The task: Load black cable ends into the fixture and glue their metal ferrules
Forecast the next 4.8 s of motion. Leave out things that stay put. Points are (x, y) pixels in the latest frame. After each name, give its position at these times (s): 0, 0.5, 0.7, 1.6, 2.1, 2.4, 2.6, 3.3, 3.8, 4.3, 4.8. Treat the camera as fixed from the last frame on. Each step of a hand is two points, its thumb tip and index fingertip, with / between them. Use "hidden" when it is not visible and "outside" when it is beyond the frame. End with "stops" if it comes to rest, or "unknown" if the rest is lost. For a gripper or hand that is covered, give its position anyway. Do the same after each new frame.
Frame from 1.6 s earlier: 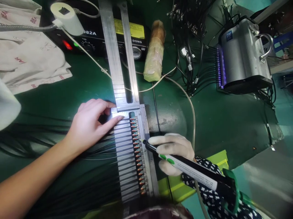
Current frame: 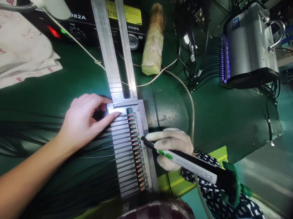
black glue syringe with white label: (192, 165) (191, 166) (200, 180) (194, 177) (193, 176) (192, 173) (195, 178) (193, 183) (195, 185) (194, 182) (202, 197)
right hand: (156, 155)/(155, 151) (158, 155)/(157, 150) (163, 166)/(161, 159) (159, 164)/(158, 160) (157, 162)/(157, 158) (156, 161)/(156, 156) (159, 166)/(159, 160) (158, 168)/(158, 164) (160, 170)/(160, 165) (158, 167)/(158, 163) (166, 180)/(163, 171)

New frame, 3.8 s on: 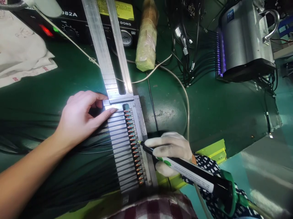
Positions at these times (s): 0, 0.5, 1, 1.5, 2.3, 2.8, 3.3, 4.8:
black glue syringe with white label: (190, 173) (188, 171) (195, 183) (189, 179) (190, 179) (189, 178) (195, 191) (193, 188)
right hand: (156, 161)/(156, 157) (154, 159)/(154, 155) (161, 169)/(159, 162) (154, 167)/(154, 160) (156, 166)/(156, 161) (155, 166)/(155, 161) (159, 178)/(159, 171) (157, 175)/(157, 169)

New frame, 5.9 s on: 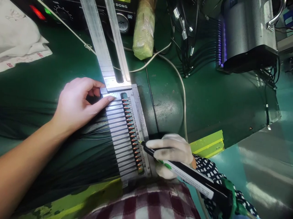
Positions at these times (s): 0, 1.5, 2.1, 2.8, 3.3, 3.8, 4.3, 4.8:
black glue syringe with white label: (190, 178) (188, 174) (190, 182) (191, 183) (191, 184) (190, 181) (190, 182) (191, 194)
right hand: (155, 166)/(156, 160) (154, 162)/(155, 156) (156, 171)/(156, 163) (157, 171)/(156, 164) (158, 171)/(157, 164) (156, 167)/(156, 162) (157, 168)/(156, 163) (158, 179)/(157, 172)

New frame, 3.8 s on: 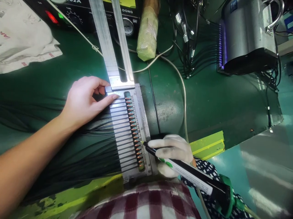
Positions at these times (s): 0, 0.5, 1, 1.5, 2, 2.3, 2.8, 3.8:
black glue syringe with white label: (190, 176) (189, 176) (191, 188) (191, 186) (192, 188) (192, 187) (205, 149) (202, 173)
left hand: (117, 95)/(109, 91) (117, 96)/(109, 91) (117, 96)/(109, 90) (117, 96)/(109, 90) (118, 96)/(109, 90) (118, 96)/(109, 90) (115, 141)/(111, 139) (96, 151)/(98, 143)
right hand: (157, 163)/(157, 158) (158, 164)/(157, 158) (158, 174)/(158, 167) (158, 173)/(158, 165) (160, 174)/(160, 168) (159, 173)/(158, 167) (199, 146)/(189, 140) (177, 172)/(173, 161)

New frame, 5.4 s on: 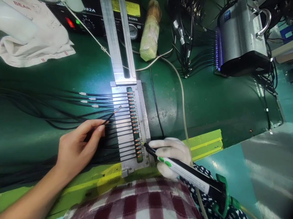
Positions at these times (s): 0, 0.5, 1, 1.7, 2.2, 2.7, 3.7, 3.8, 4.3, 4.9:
black glue syringe with white label: (187, 175) (187, 174) (186, 173) (188, 177) (187, 184) (188, 183) (187, 183) (187, 182) (193, 195) (187, 189)
right hand: (158, 162)/(157, 157) (158, 159)/(157, 155) (158, 158)/(157, 154) (159, 163)/(158, 157) (157, 169)/(158, 163) (158, 167)/(158, 163) (159, 166)/(158, 162) (158, 165)/(158, 162) (165, 181)/(162, 171) (158, 173)/(158, 167)

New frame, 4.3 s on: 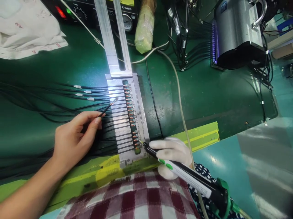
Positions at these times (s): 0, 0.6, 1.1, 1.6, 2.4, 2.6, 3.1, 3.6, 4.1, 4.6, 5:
black glue syringe with white label: (188, 178) (183, 174) (185, 176) (186, 176) (184, 174) (184, 173) (187, 180) stops
right hand: (162, 167)/(159, 158) (155, 161)/(155, 155) (157, 164)/(156, 158) (157, 165)/(157, 158) (156, 161)/(155, 155) (157, 162)/(156, 156) (159, 168)/(157, 159) stops

